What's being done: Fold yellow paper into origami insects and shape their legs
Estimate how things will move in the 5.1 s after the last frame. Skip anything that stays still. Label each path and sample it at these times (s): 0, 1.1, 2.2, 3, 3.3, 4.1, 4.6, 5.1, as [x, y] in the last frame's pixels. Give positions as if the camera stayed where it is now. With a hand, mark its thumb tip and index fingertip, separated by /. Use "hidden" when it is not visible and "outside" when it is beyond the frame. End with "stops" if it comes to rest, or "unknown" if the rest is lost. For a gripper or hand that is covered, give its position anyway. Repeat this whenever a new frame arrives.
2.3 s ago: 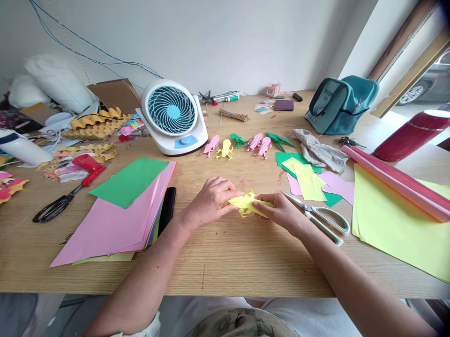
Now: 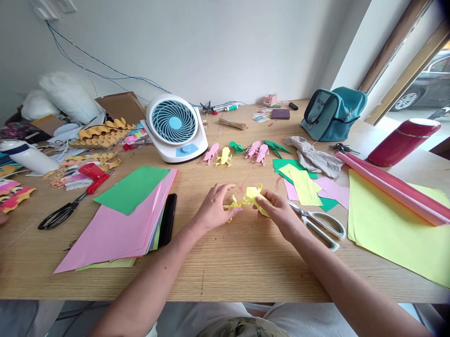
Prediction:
yellow origami insect piece with thin bent legs: [233, 206] [233, 223] stops
yellow origami insect piece with long flat body: [257, 198] [264, 193] [252, 201] [246, 209] [246, 210] [239, 225] [241, 211] [239, 216]
left hand: [240, 208]/[237, 188] [223, 198]/[229, 194] [239, 201]/[240, 198] [246, 203]/[243, 204] [249, 205]/[244, 204] [247, 205]/[247, 198] [245, 201]/[247, 199] [248, 205]/[245, 212]
right hand: [255, 196]/[253, 201] [263, 190]/[260, 194] [252, 198]/[252, 204] [251, 201]/[252, 201] [249, 204]/[251, 205] [253, 202]/[247, 198] [250, 205]/[250, 206] [250, 208]/[250, 210]

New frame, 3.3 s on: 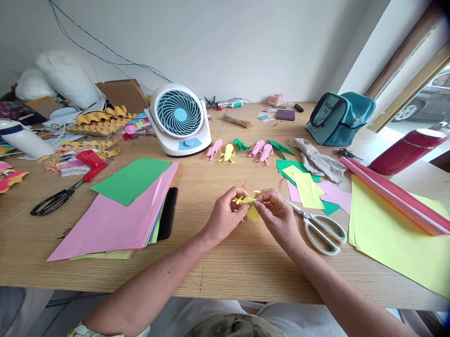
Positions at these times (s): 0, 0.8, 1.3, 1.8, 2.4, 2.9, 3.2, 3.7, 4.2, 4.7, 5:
yellow origami insect piece with long flat body: [251, 208] [243, 223] [245, 209] [243, 213] [250, 214] [249, 212] stops
left hand: [254, 203]/[248, 202] [252, 203]/[251, 197] [250, 199]/[252, 197] [253, 203]/[249, 210] [257, 210]/[252, 213] [253, 207]/[251, 213] [255, 210]/[253, 213] [253, 208]/[253, 209] [250, 202]/[244, 206] stops
right hand: [255, 202]/[256, 204] [259, 200]/[252, 196] [255, 204]/[254, 205] [255, 207]/[255, 209] stops

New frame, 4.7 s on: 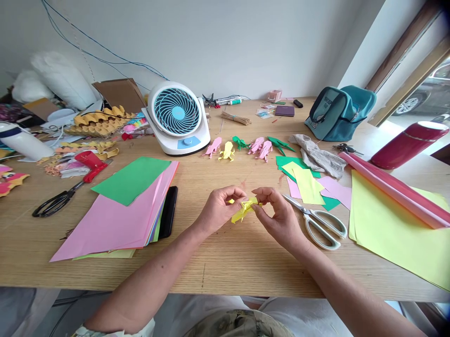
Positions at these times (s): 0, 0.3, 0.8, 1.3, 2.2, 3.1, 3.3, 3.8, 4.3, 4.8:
yellow origami insect piece with long flat body: [244, 209] [246, 207] [247, 201] [249, 200] [247, 199] [248, 203] [249, 203] [251, 201] [253, 202] [247, 196]
left hand: [251, 201]/[245, 204] [250, 200]/[247, 205] [258, 207]/[254, 196] [253, 199]/[250, 201] [258, 208]/[258, 205] [258, 212]/[254, 201] [261, 213]/[254, 204] [254, 207]/[254, 210] [255, 207]/[254, 208] [238, 198]/[244, 198]
right hand: [256, 206]/[254, 194] [256, 206]/[254, 193] [259, 199]/[260, 189] [259, 203]/[260, 202] [257, 206]/[256, 208] [261, 200]/[265, 196] [261, 200]/[265, 191] [263, 199]/[269, 192] [261, 201]/[264, 185] [267, 193]/[261, 196]

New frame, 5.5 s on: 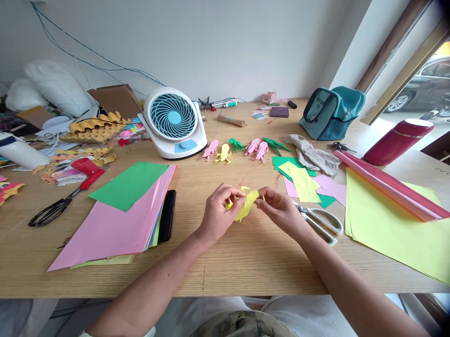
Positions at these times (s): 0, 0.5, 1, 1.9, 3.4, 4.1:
yellow origami insect piece with thin bent legs: [238, 219] [238, 219] [238, 219] [238, 219] [238, 219] [232, 204]
yellow origami insect piece with long flat body: [247, 205] [247, 212] [247, 205] [251, 203] [257, 195] [256, 195]
left hand: [242, 198]/[244, 199] [247, 198]/[239, 201] [247, 200]/[243, 196] [249, 200]/[243, 202] [231, 184]/[235, 181] [242, 211]/[228, 201]

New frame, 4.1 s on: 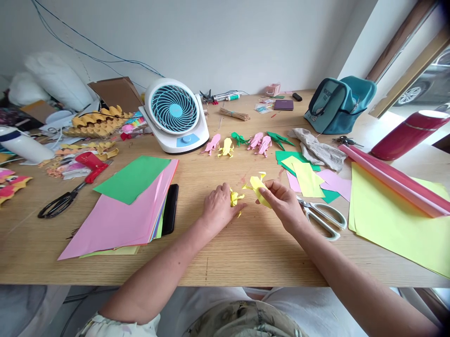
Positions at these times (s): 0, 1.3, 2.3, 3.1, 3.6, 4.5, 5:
yellow origami insect piece with thin bent legs: [234, 198] [231, 177] [232, 177] [234, 178] [235, 179] [240, 181] [242, 183]
yellow origami insect piece with long flat body: [259, 189] [254, 200] [252, 203] stops
left hand: [245, 204]/[230, 195] [232, 176]/[229, 161] [232, 177]/[231, 162] [234, 179]/[231, 165] [237, 181]/[232, 167] [242, 186]/[238, 169] [243, 186]/[240, 169]
right hand: [259, 187]/[259, 192] [252, 193]/[254, 206] stops

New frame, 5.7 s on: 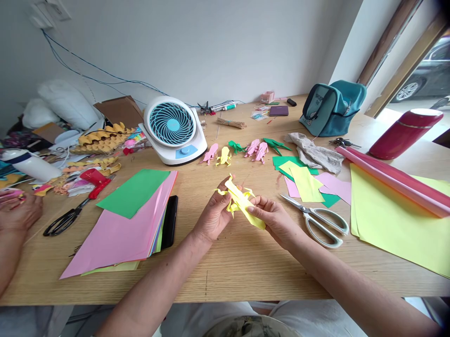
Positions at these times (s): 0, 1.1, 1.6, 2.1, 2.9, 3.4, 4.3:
yellow origami insect piece with thin bent legs: [233, 192] [233, 191] [231, 192] [231, 193] [237, 199] stops
yellow origami insect piece with long flat body: [250, 211] [250, 211] [247, 210] [248, 212] [249, 226] [250, 228] [254, 228]
left hand: [233, 193]/[233, 176] [233, 193]/[243, 188] [236, 191]/[235, 194] [242, 199]/[243, 194] [247, 205]/[248, 204] stops
right hand: [248, 210]/[250, 209] [248, 209]/[250, 208] [245, 209]/[250, 209] [245, 209]/[249, 209] [251, 207]/[252, 205] [250, 206]/[249, 208] [254, 200]/[253, 207]

